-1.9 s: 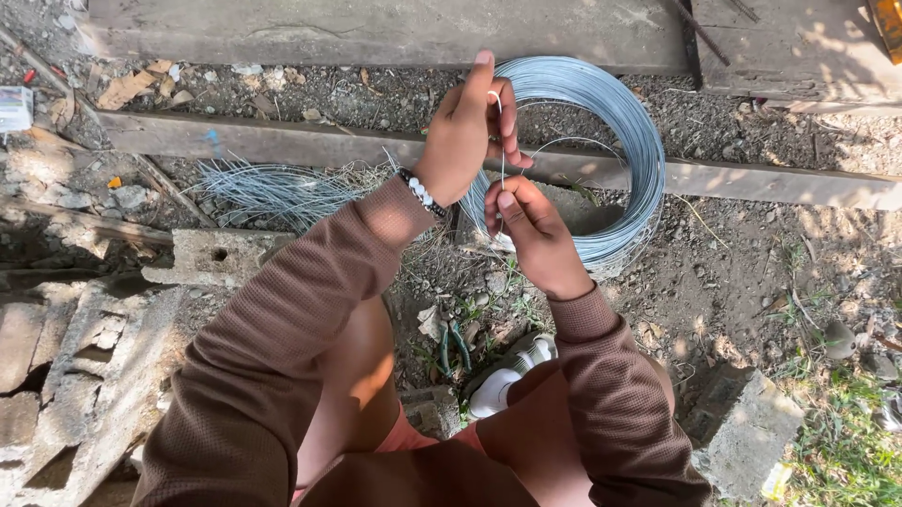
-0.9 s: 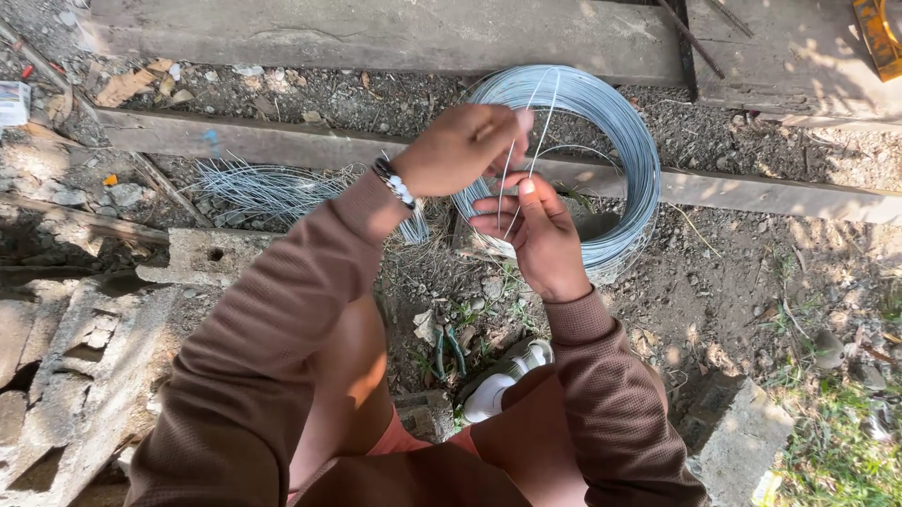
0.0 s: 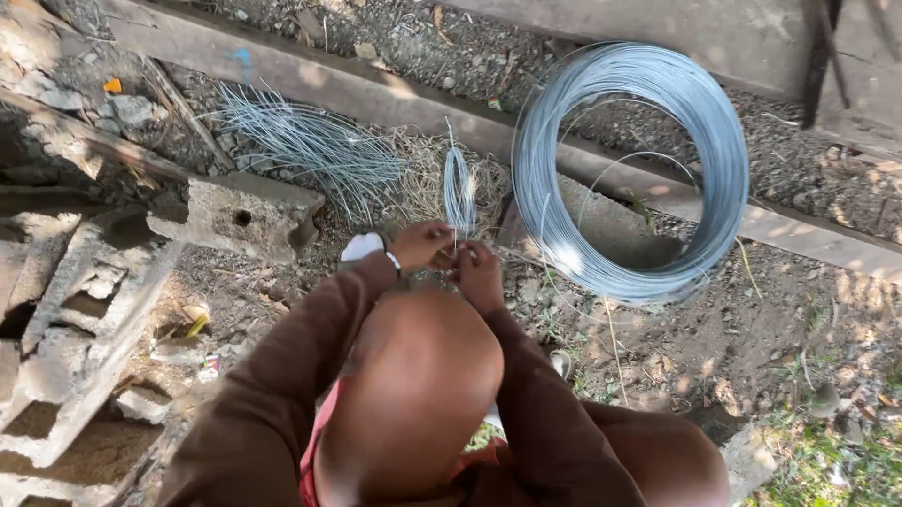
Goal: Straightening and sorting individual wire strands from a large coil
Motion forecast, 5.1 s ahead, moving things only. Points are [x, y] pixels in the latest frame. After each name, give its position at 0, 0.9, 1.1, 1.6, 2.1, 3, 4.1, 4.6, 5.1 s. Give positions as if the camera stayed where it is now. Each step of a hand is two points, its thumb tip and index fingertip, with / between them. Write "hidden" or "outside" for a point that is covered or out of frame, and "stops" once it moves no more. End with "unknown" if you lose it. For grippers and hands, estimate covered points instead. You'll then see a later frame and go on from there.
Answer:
short silver wire strand: hidden hidden hidden [464, 188] [725, 262] [704, 251] [708, 263] [691, 265] [696, 265]
left hand: [449, 235]/[452, 236] [329, 196]/[322, 186] [339, 190]/[335, 195] [440, 196]/[432, 194] [690, 246]/[671, 245] [662, 241]/[664, 248] [733, 221]/[700, 244] [672, 259]/[697, 262] [678, 264]/[683, 276]
right hand: [461, 242]/[459, 244] [472, 275]/[476, 279] [461, 301]/[462, 306] [468, 217]/[468, 175] [761, 292]/[757, 286] [721, 266]/[725, 261] [709, 267]/[711, 262] [688, 263]/[690, 264] [692, 266]/[693, 264]

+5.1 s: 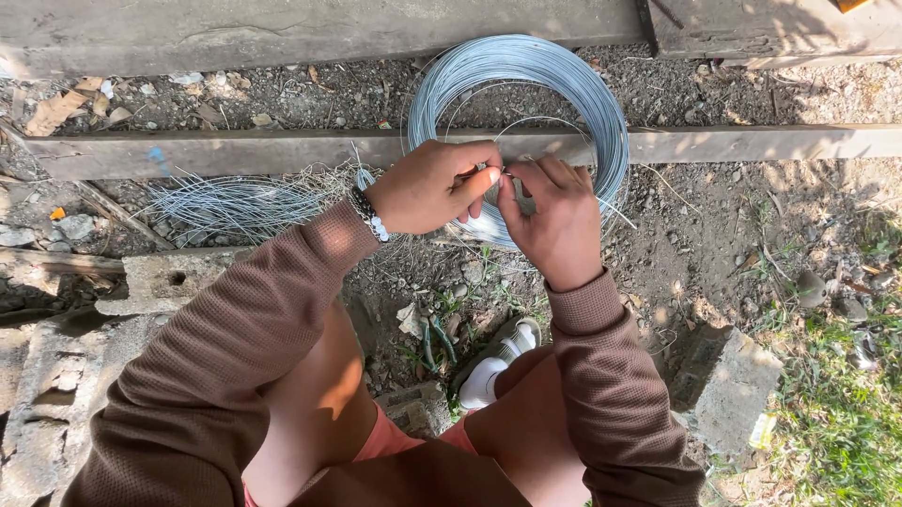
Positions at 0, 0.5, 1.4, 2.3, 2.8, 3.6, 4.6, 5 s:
short silver wire strand: [505, 173] [506, 163] [517, 179] [487, 107] [464, 102] [439, 88] [442, 89] [456, 96]
left hand: [485, 173]/[494, 181] [492, 165]/[504, 175] [496, 185]/[484, 215] [481, 107]/[478, 132] [450, 80]/[493, 103] [420, 64]/[443, 131] [425, 64]/[446, 142] [445, 75]/[437, 144]
right hand: [508, 178]/[509, 177] [513, 170]/[514, 169] [534, 182]/[522, 195] [507, 149]/[490, 167] [488, 160]/[472, 180] [459, 183]/[448, 208] [452, 187]/[443, 214] [457, 187]/[446, 203]

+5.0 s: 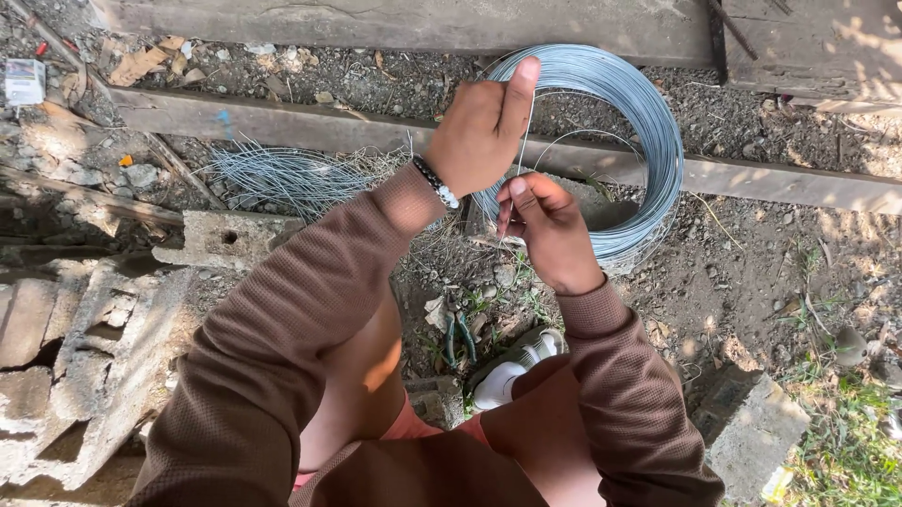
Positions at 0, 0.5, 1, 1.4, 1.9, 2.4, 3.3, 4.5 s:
short silver wire strand: [533, 96] [542, 84] [437, 99] [418, 221] [430, 162] [425, 151] [456, 222] [443, 201]
left hand: [531, 73]/[506, 141] [502, 128]/[500, 156] [426, 169]/[430, 172] [406, 224]/[412, 226] [404, 293]/[410, 298] [363, 230]/[355, 216] [404, 224]/[412, 213] [434, 189]/[430, 191]
right hand: [516, 186]/[501, 201] [522, 181]/[503, 186] [445, 191]/[438, 197] [425, 228]/[419, 232] [446, 210]/[441, 215] [442, 200]/[440, 201] [467, 269]/[462, 270] [462, 254]/[455, 253]

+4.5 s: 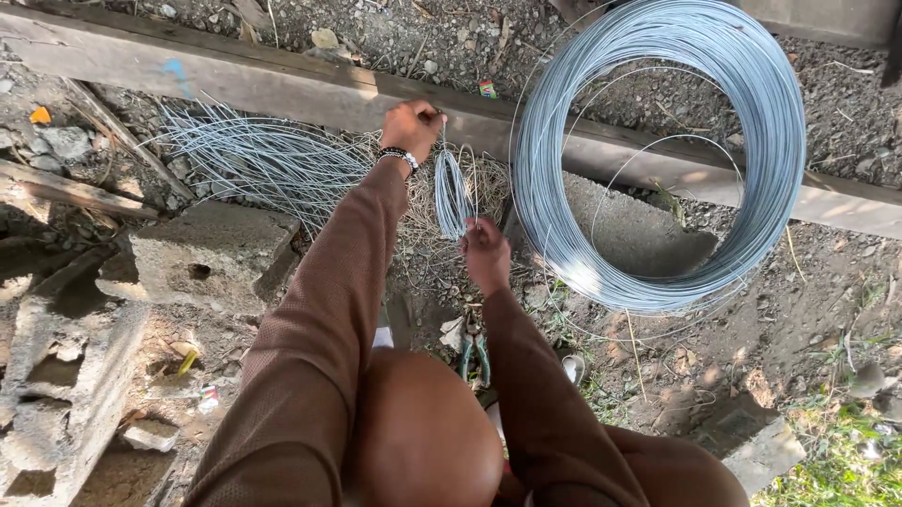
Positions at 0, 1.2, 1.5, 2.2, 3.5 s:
short silver wire strand: [454, 145] [475, 110] [474, 113] [441, 109] [453, 108]
left hand: [442, 121]/[436, 122] [418, 145]/[421, 137] [458, 107]/[479, 100] [438, 95]/[424, 68] [421, 152]/[446, 116]
right hand: [473, 228]/[464, 224] [479, 192]/[468, 189] [473, 198]/[466, 193] [467, 218]/[480, 217] [459, 217]/[476, 186]

